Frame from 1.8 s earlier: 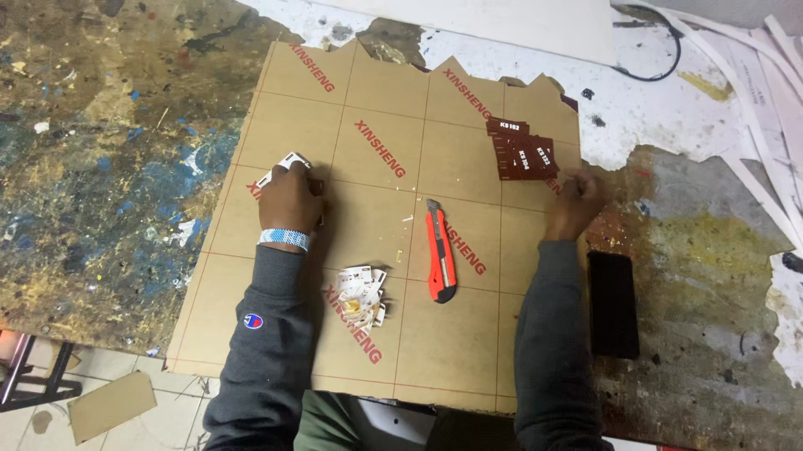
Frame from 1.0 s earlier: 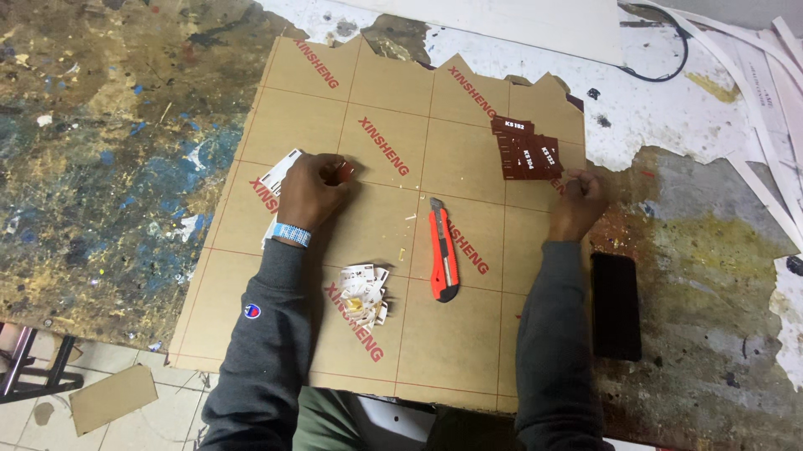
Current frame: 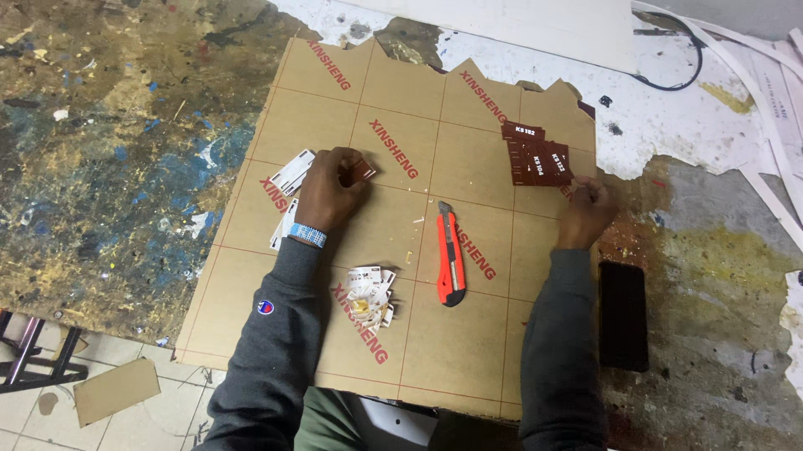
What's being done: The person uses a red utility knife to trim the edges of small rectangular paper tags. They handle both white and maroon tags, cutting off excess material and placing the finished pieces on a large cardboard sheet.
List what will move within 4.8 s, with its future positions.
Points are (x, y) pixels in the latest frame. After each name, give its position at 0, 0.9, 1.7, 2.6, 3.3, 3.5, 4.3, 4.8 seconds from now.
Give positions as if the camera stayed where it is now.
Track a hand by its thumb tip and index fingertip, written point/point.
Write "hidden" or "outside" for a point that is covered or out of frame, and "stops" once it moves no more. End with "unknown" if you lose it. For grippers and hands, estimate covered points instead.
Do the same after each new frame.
red utility knife: (449, 254) (449, 254) (444, 236) (458, 233) (465, 242) (474, 248) (472, 255) (473, 256)
maroon KS 110 tag: (356, 172) (355, 170) (377, 178) (420, 190) (408, 184) (412, 187) (417, 194) (416, 194)
left hand: (362, 185)/(356, 158) (359, 156)/(360, 135) (374, 170)/(367, 132) (419, 193)/(425, 159) (417, 184)/(415, 166) (421, 187)/(420, 166) (430, 194)/(427, 175) (428, 194)/(426, 176)
right hand: (577, 193)/(570, 180) (493, 188)/(489, 214) (435, 207)/(440, 207) (444, 198)/(448, 199) (450, 201)/(442, 201) (457, 204)/(445, 210) (450, 209)/(445, 223) (449, 210)/(446, 228)

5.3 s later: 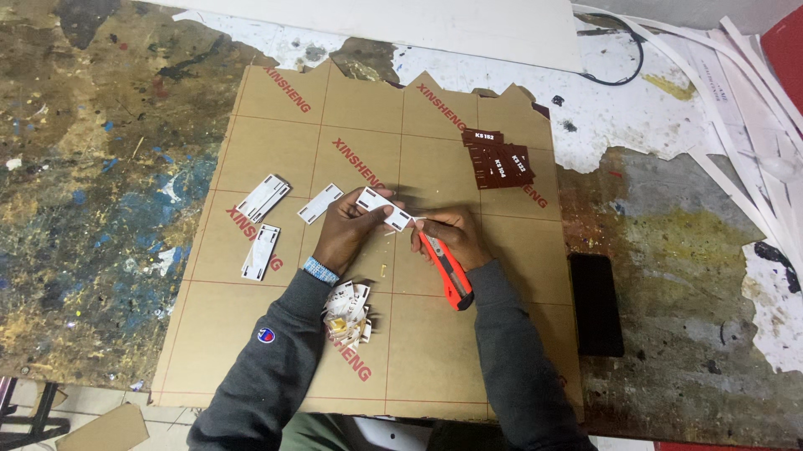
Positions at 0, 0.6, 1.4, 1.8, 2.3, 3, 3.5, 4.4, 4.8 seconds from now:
right hand: (414, 222)/(416, 240) (414, 222)/(415, 240) (412, 226)/(414, 243) (411, 227)/(411, 242) (408, 228)/(408, 243) (417, 219)/(408, 225) (412, 223)/(406, 229) (411, 226)/(405, 233) (408, 228)/(409, 245)

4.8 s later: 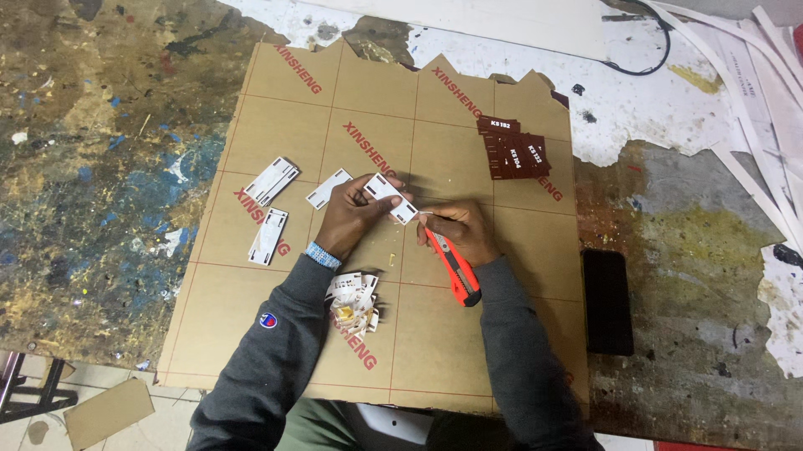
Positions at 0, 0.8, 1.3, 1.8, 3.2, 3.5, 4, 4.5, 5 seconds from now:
red utility knife: (453, 261) (452, 260) (452, 260) (452, 262) (448, 269) (449, 269) (453, 263) (438, 272) (438, 272)
maroon KS 110 tag: (390, 198) (390, 197) (389, 197) (391, 200) (395, 202) (395, 204) (373, 181) (396, 191) (397, 193)
left hand: (404, 200)/(402, 180) (403, 200)/(401, 180) (404, 200)/(402, 180) (405, 203)/(404, 182) (405, 206)/(407, 187) (408, 208)/(410, 189) (385, 179)/(384, 165) (390, 180)/(401, 170) (396, 184)/(404, 173)
right hand: (419, 218)/(419, 235) (421, 216)/(420, 233) (420, 215)/(421, 232) (416, 219)/(419, 239) (412, 218)/(412, 234) (413, 217)/(412, 234) (422, 214)/(417, 223) (417, 203)/(420, 203) (417, 205)/(421, 209)

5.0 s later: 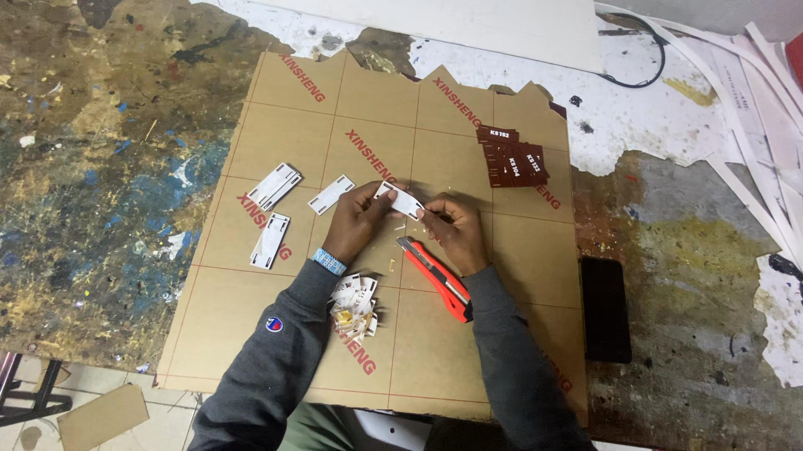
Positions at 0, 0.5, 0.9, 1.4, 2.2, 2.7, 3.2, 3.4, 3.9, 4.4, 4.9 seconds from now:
left hand: (398, 192)/(406, 181) (398, 195)/(405, 183) (398, 193)/(405, 182) (398, 194)/(406, 186) (394, 189)/(401, 180) (393, 188)/(401, 179) (394, 188)/(401, 178) (392, 187)/(400, 179) (391, 191)/(396, 178) (382, 186)/(400, 168) (389, 206)/(394, 179)

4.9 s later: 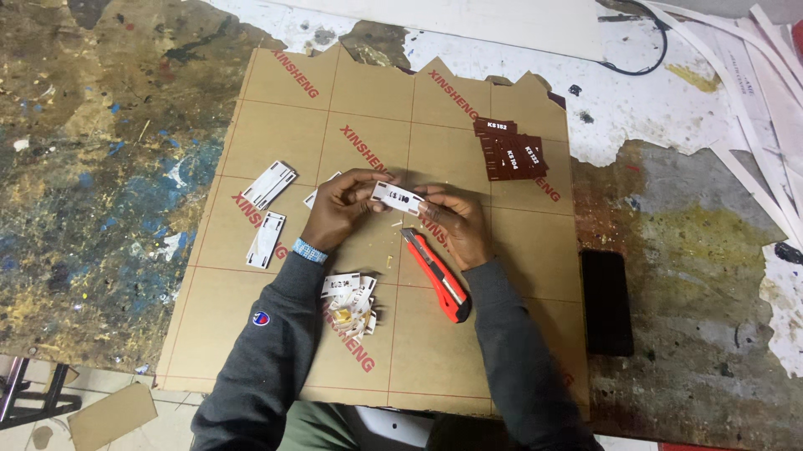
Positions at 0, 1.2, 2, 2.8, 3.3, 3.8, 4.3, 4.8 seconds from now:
maroon KS 110 tag: (397, 198) (397, 199) (398, 201) (399, 202) (369, 180) (376, 184) stops
white KS 110 masking film: hidden hidden hidden hidden (389, 241) (355, 278) (337, 282) (336, 278)
left hand: (384, 202)/(388, 175) (381, 196)/(385, 173) (379, 197)/(385, 173) (380, 200)/(386, 180) (358, 182)/(358, 150) (364, 183)/(366, 152) stops
right hand: (418, 207)/(418, 206) (417, 212)/(411, 205) (425, 215)/(414, 210) (425, 215)/(419, 210) (409, 230)/(415, 238) (368, 279)/(390, 267) (368, 258)/(370, 261) (368, 258)/(369, 266)

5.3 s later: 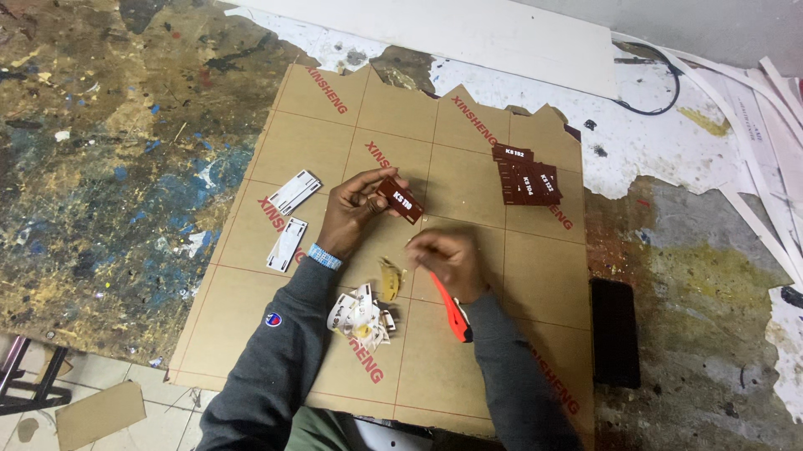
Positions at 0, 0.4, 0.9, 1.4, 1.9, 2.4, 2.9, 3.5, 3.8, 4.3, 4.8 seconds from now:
maroon KS 110 tag: (400, 200) (414, 216) (419, 221) (421, 222) (422, 222) (421, 223) (417, 220) (419, 220) (420, 220) (418, 219) (413, 214)
left hand: (389, 198)/(394, 168) (406, 218)/(412, 188) (415, 227)/(421, 198) (418, 230)/(422, 201) (417, 229)/(422, 200) (416, 230)/(422, 202) (410, 222)/(416, 196) (414, 224)/(417, 196) (416, 228)/(418, 198) (408, 219)/(414, 192) (402, 212)/(408, 186)
right hand: (411, 255)/(407, 251) (431, 221)/(432, 216) (428, 222)/(431, 218) (428, 222)/(430, 218) (429, 221)/(431, 218) (433, 222)/(433, 217) (427, 225)/(431, 216) (427, 224)/(429, 217) (429, 225)/(430, 218) (445, 221)/(439, 218) (458, 218)/(453, 239)

